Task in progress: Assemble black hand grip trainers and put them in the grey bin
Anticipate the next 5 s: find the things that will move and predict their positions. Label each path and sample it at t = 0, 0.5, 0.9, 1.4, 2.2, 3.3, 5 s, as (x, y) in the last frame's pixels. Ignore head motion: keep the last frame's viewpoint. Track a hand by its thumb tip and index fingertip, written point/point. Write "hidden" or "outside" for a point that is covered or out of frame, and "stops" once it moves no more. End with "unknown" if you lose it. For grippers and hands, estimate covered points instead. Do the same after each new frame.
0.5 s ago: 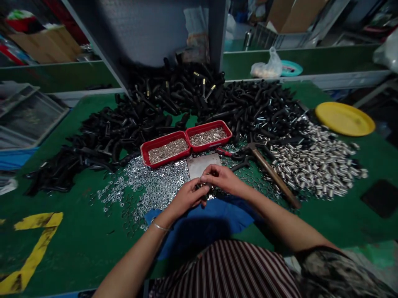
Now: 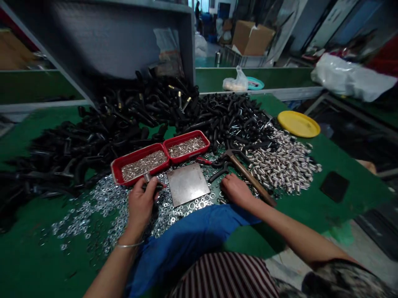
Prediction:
short black grip handle: (153, 189) (175, 194) (174, 200) (159, 192) (180, 194) (178, 191) (182, 188)
silver metal spring: (147, 177) (167, 185) (177, 196) (142, 178) (167, 176) (169, 176) (196, 179)
black-knobbed adjusting screw: hidden hidden hidden (256, 145) (216, 160) (180, 189) hidden
left hand: (160, 177)/(161, 180) (170, 187)/(173, 187) (177, 195)/(179, 193) (151, 176)/(158, 177) (174, 174)/(176, 179) (171, 183)/(173, 186) (178, 149)/(180, 151)
right hand: (226, 186)/(227, 188) (178, 190)/(177, 191) (179, 201)/(182, 199) (252, 149)/(249, 148) (224, 155)/(226, 150) (171, 188)/(176, 202) (244, 160)/(243, 160)

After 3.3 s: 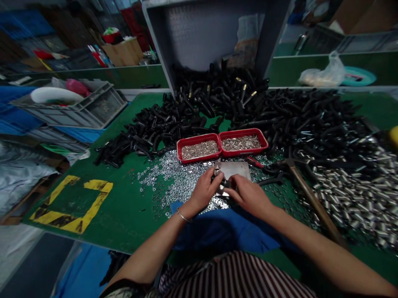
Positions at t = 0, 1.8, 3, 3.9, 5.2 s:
short black grip handle: (222, 184) (222, 182) (231, 182) (232, 181) (239, 191)
wooden-handled hammer: (309, 194) (309, 194) (267, 185) (266, 179) (319, 182)
silver metal spring: (218, 167) (238, 178) hidden (241, 178) hidden
left hand: (222, 174)/(222, 178) (228, 144)/(229, 146) (235, 172)/(231, 174) (237, 193)/(233, 163) (210, 124)/(217, 121)
right hand: (223, 180)/(222, 194) (308, 176)/(304, 175) (269, 189)/(266, 176) (265, 191)/(256, 172) (257, 186)/(253, 179)

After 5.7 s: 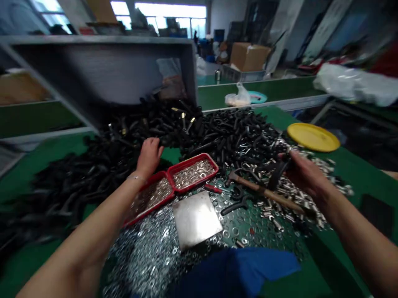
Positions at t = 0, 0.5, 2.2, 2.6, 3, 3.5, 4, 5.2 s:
short black grip handle: (279, 171) (197, 249) (193, 236) (193, 236) (193, 236) (193, 236) (193, 236) (189, 241)
hooked black grip handle: (167, 142) (171, 270) (190, 222) (177, 237) (177, 237) (177, 237) (177, 237) (187, 219)
left hand: (163, 149)/(162, 144) (172, 235)/(186, 244) (194, 218)/(192, 212) unknown
right hand: (285, 150)/(279, 156) (188, 227)/(193, 228) (217, 188)/(214, 180) (309, 144)/(310, 136) (212, 175)/(208, 171) (198, 166)/(199, 165) (195, 164)/(194, 164) (198, 203)/(199, 203)

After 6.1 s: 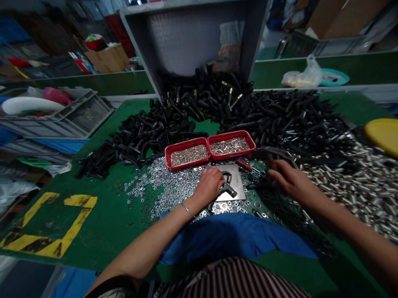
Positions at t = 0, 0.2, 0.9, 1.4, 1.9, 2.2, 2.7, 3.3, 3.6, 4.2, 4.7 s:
short black grip handle: (226, 190) (226, 189) (226, 189) (219, 196) (219, 197) (220, 196) (220, 196) (220, 196) stops
hooked black grip handle: (225, 177) (225, 177) (221, 179) (230, 194) stops
wooden-handled hammer: (283, 167) (257, 175) (262, 177) (312, 188) stops
red-handled pick tool: (244, 166) (244, 165) (243, 164) (243, 164) (246, 158) (238, 165) (240, 165) (235, 170) (223, 162) (226, 164) (259, 158)
left hand: (225, 180)/(222, 181) (226, 180)/(223, 181) (224, 190)/(218, 168) (220, 188)/(217, 177) (223, 191)/(220, 179) (223, 190)/(219, 179) (222, 190)/(219, 179) (223, 190)/(219, 179) (222, 189)/(219, 178) (220, 189)/(217, 179) (207, 179)/(208, 171)
right hand: (270, 172)/(267, 166) (251, 178)/(246, 171) (257, 177)/(255, 177) (252, 165)/(253, 165) (239, 162)/(242, 158) (232, 168)/(234, 164) (233, 168)/(236, 164) (227, 175)/(232, 171) (219, 169)/(220, 164) (219, 175)/(221, 170) (257, 155)/(263, 155)

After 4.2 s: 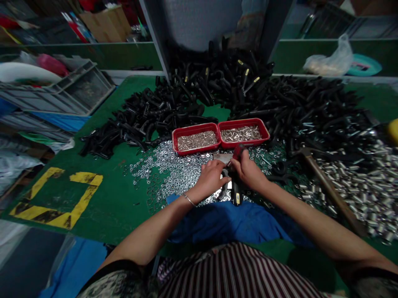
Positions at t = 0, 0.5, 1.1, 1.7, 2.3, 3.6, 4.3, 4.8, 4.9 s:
wooden-handled hammer: (325, 183) (325, 183) (325, 183) (325, 183) (325, 183) (325, 183) (325, 183) (335, 168) (324, 170)
red-handled pick tool: (238, 153) (273, 150) (275, 157) stops
left hand: (229, 178)/(227, 168) (217, 167)/(219, 159) (192, 140)/(193, 140) (191, 138)/(193, 138) (229, 171)/(226, 170) (224, 168)/(227, 168) (203, 139)/(203, 142) (198, 136)/(202, 133) (199, 136)/(204, 133)
right hand: (230, 163)/(232, 159) (271, 147)/(277, 147) (202, 137)/(202, 138) (206, 126)/(204, 127) (259, 175)/(256, 173) (232, 172)/(231, 174) (258, 169)/(253, 163) (324, 172)/(329, 173) (310, 177)/(310, 170)

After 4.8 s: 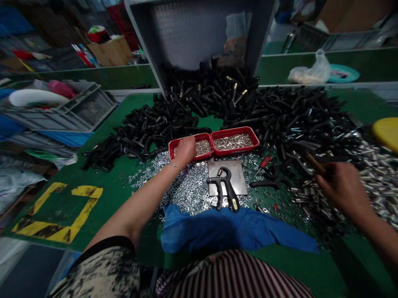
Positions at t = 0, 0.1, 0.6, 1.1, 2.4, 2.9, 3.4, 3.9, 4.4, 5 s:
wooden-handled hammer: (320, 169) (309, 172) (241, 188) (264, 192) (245, 190) (252, 186) (260, 190) (259, 191) (258, 190) (242, 176)
left hand: (192, 146)/(196, 143) (193, 146)/(198, 143) (195, 153)/(198, 151) (222, 175)/(222, 176) (203, 149)/(204, 150) (197, 146)/(199, 147) (193, 142)/(194, 144) (218, 168)/(217, 169) (217, 168)/(217, 169) (219, 190)/(222, 185)
right hand: (310, 174)/(316, 174) (297, 179)/(298, 173) (239, 191)/(237, 191) (260, 192)/(257, 195) (246, 192)/(241, 187) (249, 187)/(245, 187) (257, 187)/(254, 191) (256, 187)/(254, 193) (256, 188)/(253, 191) (241, 176)/(238, 174)

